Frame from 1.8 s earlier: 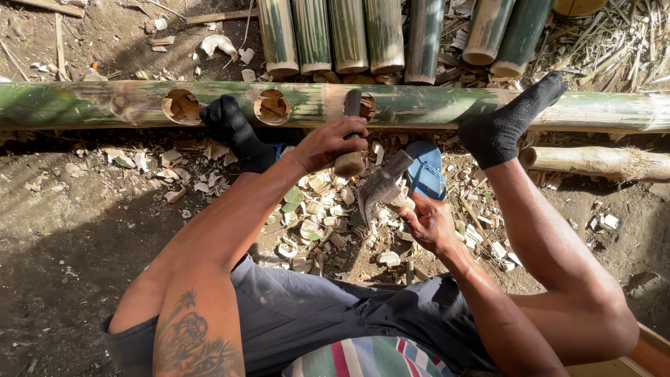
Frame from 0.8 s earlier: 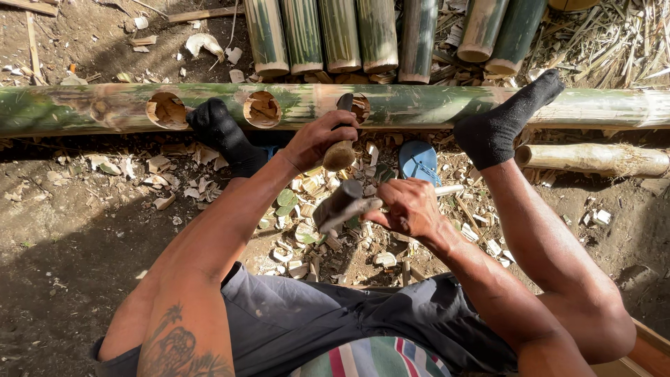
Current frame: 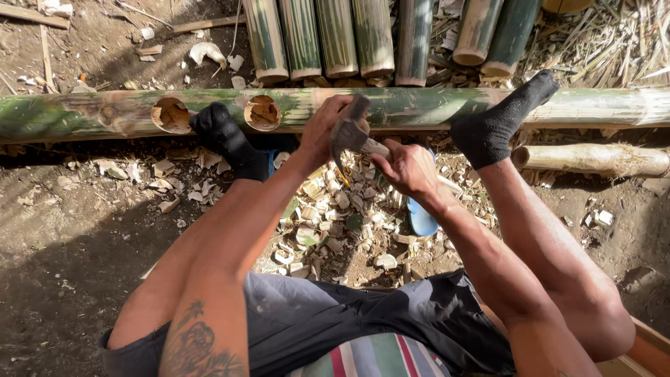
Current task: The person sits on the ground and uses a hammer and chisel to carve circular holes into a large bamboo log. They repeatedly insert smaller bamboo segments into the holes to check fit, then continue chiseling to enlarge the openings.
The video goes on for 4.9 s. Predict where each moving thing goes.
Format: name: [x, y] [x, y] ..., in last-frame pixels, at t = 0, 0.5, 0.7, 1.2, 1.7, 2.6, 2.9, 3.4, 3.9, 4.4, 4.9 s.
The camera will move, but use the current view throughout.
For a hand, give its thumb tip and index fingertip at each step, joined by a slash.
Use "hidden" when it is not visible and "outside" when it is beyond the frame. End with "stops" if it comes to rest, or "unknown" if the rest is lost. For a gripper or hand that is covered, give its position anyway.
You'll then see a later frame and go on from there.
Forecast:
claw hammer: [373, 147] [434, 174] [437, 180] [407, 173] [398, 181] [378, 118] [418, 152] [404, 173] [390, 192] [385, 141] [403, 185]
wooden-handled chisel: [369, 140] [385, 143] [387, 141] [371, 123] [357, 122] [349, 145] [347, 150] [349, 131] [354, 131] [353, 124] [355, 138]
left hand: [366, 130]/[365, 114] [397, 148]/[407, 141] [403, 147]/[413, 142] [389, 143]/[400, 135] [364, 133]/[372, 111] [362, 129]/[369, 113] [355, 157]/[361, 148] [362, 150]/[363, 134] [360, 137]/[366, 126] [355, 143]/[363, 123] [354, 150]/[370, 145]
right hand: [378, 167]/[391, 174] [436, 189]/[434, 198] [438, 192]/[441, 206] [411, 185]/[417, 193] [383, 158]/[392, 164] [384, 130]/[383, 139] [419, 155]/[417, 168] [405, 188]/[415, 200] [380, 184]/[390, 186] [388, 157]/[396, 169] [403, 195]/[416, 207]

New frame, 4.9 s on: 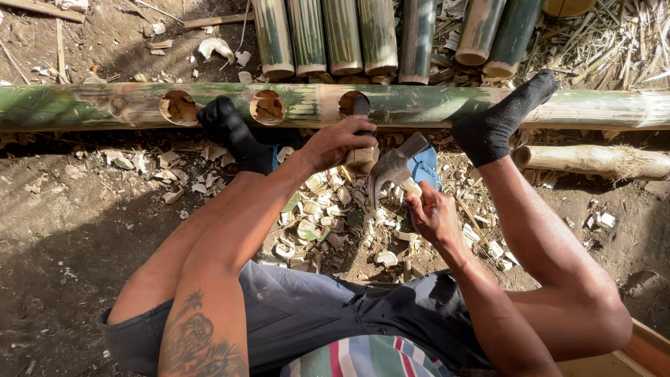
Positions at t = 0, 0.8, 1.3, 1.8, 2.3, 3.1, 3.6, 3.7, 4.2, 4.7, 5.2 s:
claw hammer: [408, 184] [395, 178] [402, 182] [404, 168] [404, 168] [409, 163] [589, 210] [584, 221] [504, 214] [489, 233] [477, 174]
wooden-handled chisel: [361, 138] [364, 123] [328, 93] [360, 153] [355, 162] stops
short green bamboo segment: [418, 29] [418, 29] [418, 29] [418, 29] [417, 21] [350, 62] [398, 90] [393, 130] [402, 146] [393, 134] [402, 125]
left hand: [361, 150]/[376, 145] [358, 129]/[378, 126] [341, 104]/[332, 88] [362, 166]/[362, 151] [377, 84]/[370, 73] [369, 99]/[331, 22] [387, 126]/[367, 61] [388, 138]/[368, 79] [418, 149]/[395, 74] [414, 147]/[392, 77] [410, 144]/[385, 71]
right hand: [408, 195]/[422, 208] [384, 172]/[395, 179] [403, 185]/[413, 203] [401, 78]/[426, 62] [410, 106]/[414, 83] [413, 166]/[414, 161] [529, 167]/[552, 160] [509, 168]/[531, 168] [485, 170]/[501, 176] [474, 168]/[486, 171] [449, 143]/[458, 142]

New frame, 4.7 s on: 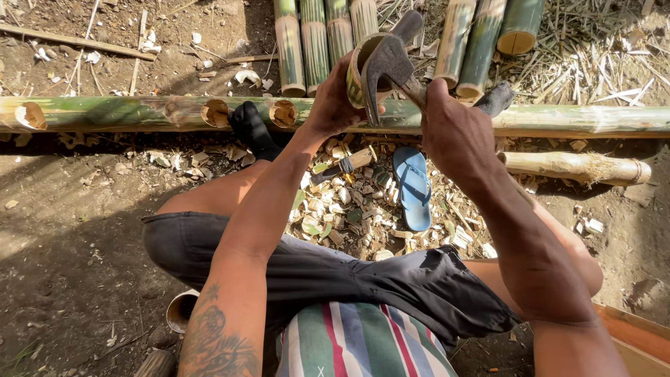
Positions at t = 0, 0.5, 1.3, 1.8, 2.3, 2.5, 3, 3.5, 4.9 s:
claw hammer: [414, 89] [427, 108] [401, 181] stops
long green bamboo log with holes: [325, 114] [325, 114] [325, 114] [325, 114] [325, 114] [325, 114] [325, 114] [310, 111] [211, 110]
short green bamboo segment: [363, 80] [372, 81] [364, 83] [384, 69] [458, 106] [478, 74] [413, 48] [382, 42] [382, 42]
left hand: [387, 113]/[364, 48] [385, 114]/[360, 50] [328, 32]/[336, 2] [349, 50]/[382, 37] [452, 88]/[462, 74] [429, 88]/[441, 79] [387, 151]/[389, 147] [376, 135]/[393, 104] [318, 152]/[324, 114]
right hand: [424, 101]/[434, 105] [418, 117]/[425, 116] [440, 65]/[411, 24] [443, 55]/[391, 44] [548, 116]/[521, 88] [595, 116]/[550, 88] [408, 86]/[428, 77] [406, 129]/[417, 91] [405, 154]/[405, 114]

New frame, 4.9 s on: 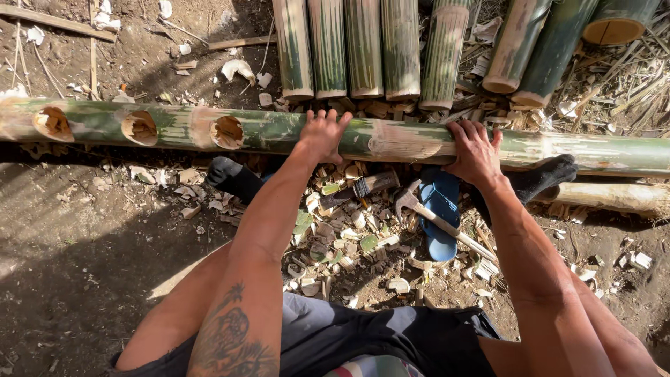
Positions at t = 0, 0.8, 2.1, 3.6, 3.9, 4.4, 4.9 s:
long green bamboo log with holes: [203, 129] [159, 143] [112, 157] [105, 157] stops
small yellow pencil: hidden hidden hidden [366, 165] [366, 166] [363, 157] [360, 148]
left hand: [337, 165]/[346, 115] [366, 171]/[377, 115] [332, 177]/[333, 124] [327, 170]/[326, 131] [327, 169]/[328, 131] [333, 165]/[334, 135] outside
right hand: [444, 170]/[450, 122] [411, 169]/[410, 118] [384, 194]/[390, 195] [360, 162]/[360, 160] [362, 165]/[361, 162] [358, 172]/[361, 173] [373, 152]/[374, 146]

